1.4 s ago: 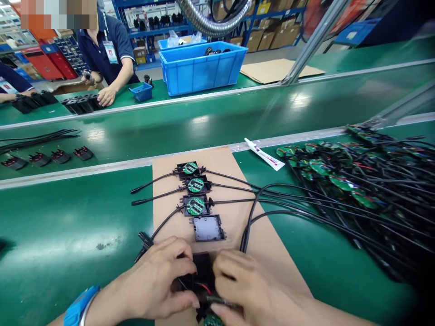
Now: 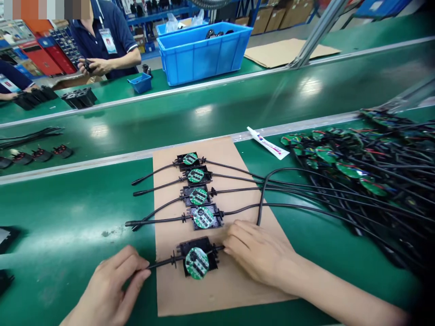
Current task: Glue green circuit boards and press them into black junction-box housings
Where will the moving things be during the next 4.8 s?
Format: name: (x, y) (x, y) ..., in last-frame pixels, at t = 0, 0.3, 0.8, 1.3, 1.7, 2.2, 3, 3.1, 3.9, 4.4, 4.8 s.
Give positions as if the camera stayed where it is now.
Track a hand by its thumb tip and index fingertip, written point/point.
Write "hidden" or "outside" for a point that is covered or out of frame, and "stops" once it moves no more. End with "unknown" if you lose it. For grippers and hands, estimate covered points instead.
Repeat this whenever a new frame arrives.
white glue tube: (269, 145) (269, 145) (269, 145) (208, 164) (196, 167) (202, 176) (193, 117) (188, 121) (177, 129) (184, 132) (190, 129)
round green circuit board with cables: (197, 263) (207, 261) (212, 260) stops
left hand: (141, 271)/(148, 272) (156, 261)/(158, 265) (169, 240)/(167, 245) (208, 185)/(207, 197) (197, 183)/(198, 191) (203, 188)/(206, 197) (189, 179)/(194, 170) (194, 184)/(198, 169) (196, 186)/(198, 170) stops
right hand: (232, 246)/(235, 253) (239, 242)/(243, 251) (258, 156)/(260, 161) (210, 165)/(207, 172) (203, 182)/(210, 195) (202, 186)/(202, 197) (184, 100)/(185, 114) (177, 107)/(179, 117) (168, 115)/(178, 134) (175, 118)/(185, 138) (180, 113)/(190, 134)

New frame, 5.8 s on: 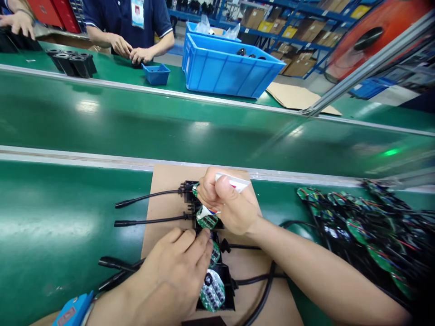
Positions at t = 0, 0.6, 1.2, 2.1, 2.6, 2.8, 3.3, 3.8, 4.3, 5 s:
white glue tube: (224, 192) (244, 195) (282, 217) (257, 266) (248, 245) (253, 248) (253, 318) outside (271, 325) hidden
left hand: (206, 268)/(214, 241) (204, 269)/(214, 243) (206, 302)/(216, 277) outside/(208, 281) outside/(208, 284) outside/(208, 292) outside outside outside outside
right hand: (220, 176)/(217, 200) (246, 178)/(238, 204) (290, 199)/(263, 225) (254, 256)/(242, 269) (245, 231)/(234, 247) (256, 238)/(242, 252) (252, 317)/(238, 311) outside (275, 322)/(256, 319) unknown

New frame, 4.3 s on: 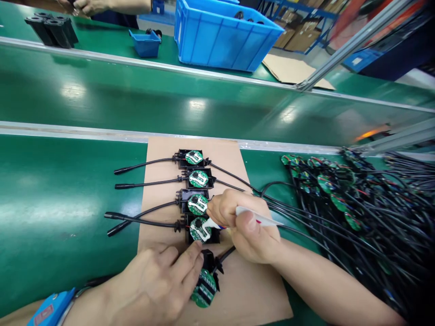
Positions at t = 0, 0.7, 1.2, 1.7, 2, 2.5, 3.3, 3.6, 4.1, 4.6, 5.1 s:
white glue tube: (241, 218) outside outside (259, 318) outside (271, 219) (266, 143) (270, 156) stops
round green circuit board with cables: (205, 288) (198, 283) (200, 282) (199, 285) (200, 287) (206, 288) (206, 288) (206, 294) (210, 294) (199, 271) (199, 268)
left hand: (184, 279)/(203, 256) outside outside outside outside outside (164, 277)/(175, 263) (163, 283)/(171, 282) (168, 302)/(175, 304) (174, 280)/(180, 278) (176, 296)/(189, 274)
right hand: (244, 215)/(234, 229) outside outside outside unknown

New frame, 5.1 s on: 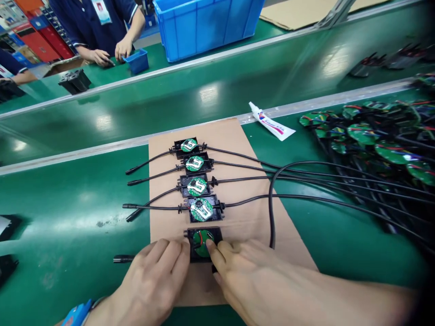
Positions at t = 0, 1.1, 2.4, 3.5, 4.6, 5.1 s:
round green circuit board with cables: (203, 243) (206, 245) (205, 238) (187, 261) stops
left hand: (176, 261)/(191, 247) (197, 264)/(207, 264) (200, 277)/(220, 243) (186, 209)/(187, 211) (177, 230)/(194, 206) (191, 221)/(203, 223)
right hand: (235, 285)/(217, 266) (239, 277)/(230, 271) (235, 239)/(237, 255) (236, 216)/(225, 219) (219, 219)/(212, 216) (228, 214)/(228, 220)

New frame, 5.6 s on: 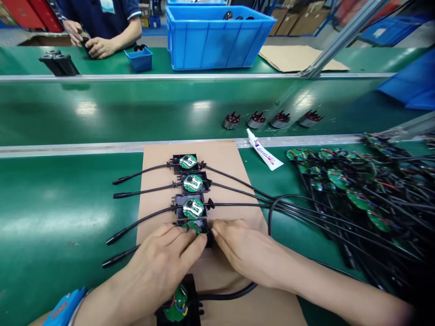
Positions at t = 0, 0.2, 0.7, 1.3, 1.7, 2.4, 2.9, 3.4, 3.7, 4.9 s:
round green circuit board with cables: (194, 227) (197, 227) (196, 237) (197, 249) stops
left hand: (178, 257)/(205, 241) (180, 261)/(204, 236) (184, 268)/(207, 249) (161, 212)/(170, 211) (166, 205)/(172, 207) (170, 203)/(176, 204) (164, 211)/(169, 212) (187, 217)/(192, 218) (184, 218)/(191, 217) (177, 223)/(203, 207)
right hand: (221, 238)/(221, 248) (221, 239)/(223, 250) (220, 234)/(220, 245) (229, 216)/(220, 215) (216, 211)/(214, 217) (203, 223)/(202, 218) (203, 221)/(198, 214) (218, 213)/(214, 212) (215, 212)/(225, 222) (215, 204)/(207, 206)

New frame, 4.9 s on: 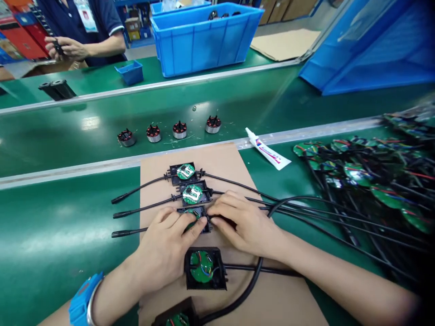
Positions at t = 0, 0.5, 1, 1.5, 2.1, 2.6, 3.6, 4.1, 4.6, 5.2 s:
round green circuit board with cables: (193, 216) (196, 237) (191, 237) stops
round green circuit board with cables: (192, 194) (192, 194) (194, 191) (191, 196) (191, 195) (191, 205) stops
left hand: (179, 241)/(205, 222) (182, 243)/(204, 227) (166, 200)/(171, 201) (172, 197)/(175, 197) (172, 195)/(176, 197) (175, 201)/(172, 216) (170, 224)/(184, 201) (189, 214)/(196, 216) (185, 215)/(194, 215) (181, 219)/(204, 207)
right hand: (217, 217)/(209, 220) (217, 225)/(216, 232) (224, 199)/(217, 200) (211, 195)/(210, 198) (205, 201)/(200, 200) (204, 215)/(195, 209) (210, 217)/(197, 210) (223, 213)/(223, 218) (215, 205)/(219, 213) (215, 207)/(212, 209)

